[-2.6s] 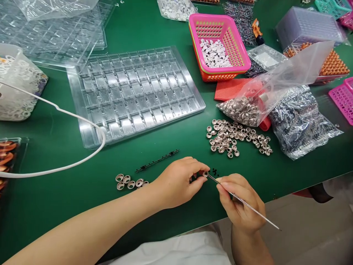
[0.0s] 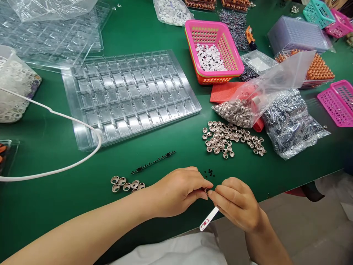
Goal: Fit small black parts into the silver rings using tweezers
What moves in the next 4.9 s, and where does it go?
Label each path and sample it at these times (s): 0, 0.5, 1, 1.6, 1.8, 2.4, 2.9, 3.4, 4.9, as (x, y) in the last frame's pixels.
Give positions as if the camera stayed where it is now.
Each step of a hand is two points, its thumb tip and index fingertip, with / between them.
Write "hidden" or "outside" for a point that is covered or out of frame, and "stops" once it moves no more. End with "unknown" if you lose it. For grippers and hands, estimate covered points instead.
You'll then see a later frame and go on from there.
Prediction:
metal tweezers: (215, 211) (218, 216) (220, 223) (223, 226) (222, 221) (286, 191) (280, 193) (219, 209) (219, 213)
silver ring: (207, 191) (209, 195) (209, 198) (210, 198) (210, 195) (210, 187) (210, 190) (211, 195) (210, 196)
left hand: (209, 194)/(216, 193) (210, 197)/(219, 197) (212, 200)/(220, 201) (210, 198)/(219, 199) (210, 197)/(218, 199) (209, 190)/(215, 187) (211, 194)/(215, 189) (214, 201)/(220, 195) (212, 200)/(219, 198)
right hand: (218, 200)/(208, 195) (222, 208)/(208, 203) (227, 215)/(208, 208) (230, 218)/(208, 208) (228, 213)/(208, 204) (274, 186)/(261, 181) (270, 189)/(257, 186) (221, 201)/(213, 200) (219, 205)/(211, 205)

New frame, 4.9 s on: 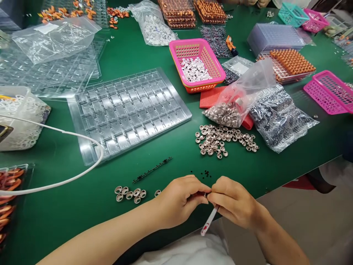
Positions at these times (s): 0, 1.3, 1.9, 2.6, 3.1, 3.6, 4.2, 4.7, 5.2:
metal tweezers: (215, 210) (266, 172) (267, 173) (268, 176) (267, 177) (266, 178) (229, 172) (220, 170) (218, 168)
silver ring: (206, 195) (207, 191) (191, 179) (180, 195) stops
silver ring: hidden hidden hidden hidden (203, 151) (200, 165) (185, 173) hidden hidden
left hand: (207, 198)/(214, 195) (208, 196)/(212, 191) (189, 181)/(194, 179) (176, 191)/(179, 191) (201, 155)/(202, 154) (197, 168)/(199, 170) (183, 173)/(189, 171) (181, 182)/(189, 182) (183, 181)/(190, 181)
right hand: (215, 202)/(208, 204) (265, 170)/(252, 172) (265, 170)/(252, 174) (264, 172)/(251, 177) (263, 172)/(250, 177) (265, 174)/(250, 176) (221, 171)/(214, 171) (206, 172)/(207, 168) (205, 170)/(205, 168)

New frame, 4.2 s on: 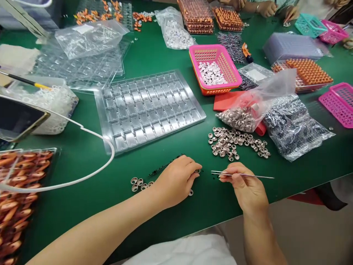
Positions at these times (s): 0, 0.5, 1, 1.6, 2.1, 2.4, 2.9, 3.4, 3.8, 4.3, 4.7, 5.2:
metal tweezers: (243, 175) (232, 172) (230, 171) (228, 172) (228, 172) (227, 171) (227, 173) (229, 179) (227, 184) (224, 190) stops
left hand: (195, 172)/(201, 170) (192, 180)/(199, 181) (194, 179)/(201, 180) (194, 180)/(200, 181) (193, 180)/(200, 182) (193, 179)/(200, 181) (193, 180)/(200, 180) (192, 170)/(198, 169) stops
right hand: (234, 173)/(227, 172) (218, 173)/(219, 169) (216, 171)/(217, 170) (215, 172)/(215, 171) (215, 171)/(214, 171) (215, 171)/(214, 171) (214, 172)/(213, 172) (214, 178)/(213, 173) (212, 180)/(211, 174) (210, 182)/(210, 177) stops

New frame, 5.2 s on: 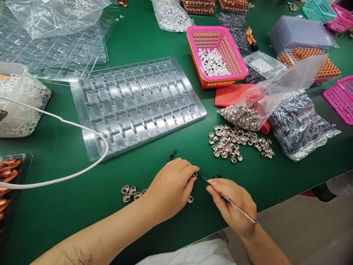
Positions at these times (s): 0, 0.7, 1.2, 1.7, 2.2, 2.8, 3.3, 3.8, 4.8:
metal tweezers: (228, 199) (229, 198) (240, 195) (259, 193) (260, 193) (258, 194) (258, 195) (248, 201) (250, 208)
silver ring: (195, 174) (195, 174) (196, 172) (205, 181) (203, 179) (203, 179) (202, 180) (204, 182) (206, 182)
left hand: (192, 176)/(200, 173) (192, 175)/(200, 173) (194, 176)/(203, 170) (205, 186)/(210, 180) (204, 184)/(207, 180) (204, 182)/(204, 181) (207, 185)/(207, 180) (211, 190)/(205, 184) (208, 186)/(210, 178)
right hand: (211, 189)/(211, 186) (214, 189)/(214, 185) (221, 189)/(222, 185) (240, 188)/(245, 186) (239, 188)/(244, 186) (235, 189)/(241, 185) (235, 189)/(242, 186) (227, 196)/(231, 193) (224, 196)/(230, 195)

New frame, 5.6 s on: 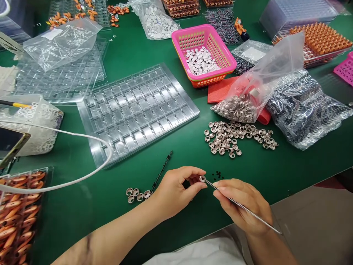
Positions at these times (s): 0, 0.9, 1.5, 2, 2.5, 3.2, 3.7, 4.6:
metal tweezers: (243, 207) (267, 210) (226, 216) (222, 217) (219, 217) (222, 222) (220, 218) (218, 218)
silver ring: (202, 178) (203, 178) (206, 190) (206, 193) (206, 195) (206, 197) (206, 193) (206, 194)
left hand: (204, 183)/(207, 175) (205, 184)/(206, 177) (209, 198)/(211, 188) (208, 202)/(211, 192) (210, 202)/(213, 195) (211, 201)/(214, 197) (208, 199)/(213, 196) (206, 197)/(211, 196)
right hand: (219, 193)/(220, 191) (240, 198)/(239, 192) (217, 197)/(210, 196) (215, 198)/(209, 198) (214, 200)/(208, 199) (218, 205)/(205, 201) (217, 204)/(206, 200) (218, 207)/(206, 202)

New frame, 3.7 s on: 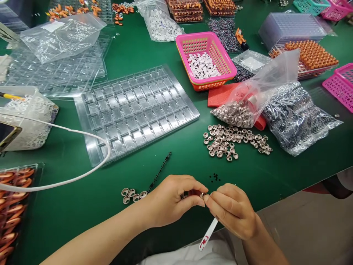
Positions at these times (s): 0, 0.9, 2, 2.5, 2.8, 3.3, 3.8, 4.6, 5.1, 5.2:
metal tweezers: (216, 219) (214, 219) (240, 215) (270, 197) (224, 212) (216, 215) (218, 220) (221, 223) (220, 219) (221, 218)
left hand: (205, 201)/(210, 197) (203, 199)/(208, 198) (206, 196)/(207, 189) (206, 197)/(207, 189) (207, 199)/(209, 194) (206, 200)/(210, 197) (207, 200)/(210, 200) (209, 200)/(210, 195) stops
right hand: (213, 206)/(204, 201) (215, 209)/(203, 204) (225, 193)/(224, 188) (252, 186)/(241, 182) (214, 199)/(210, 199) (213, 201)/(205, 200) (215, 206)/(202, 200) (215, 199)/(209, 198) (214, 195)/(211, 194) (214, 195)/(211, 193)

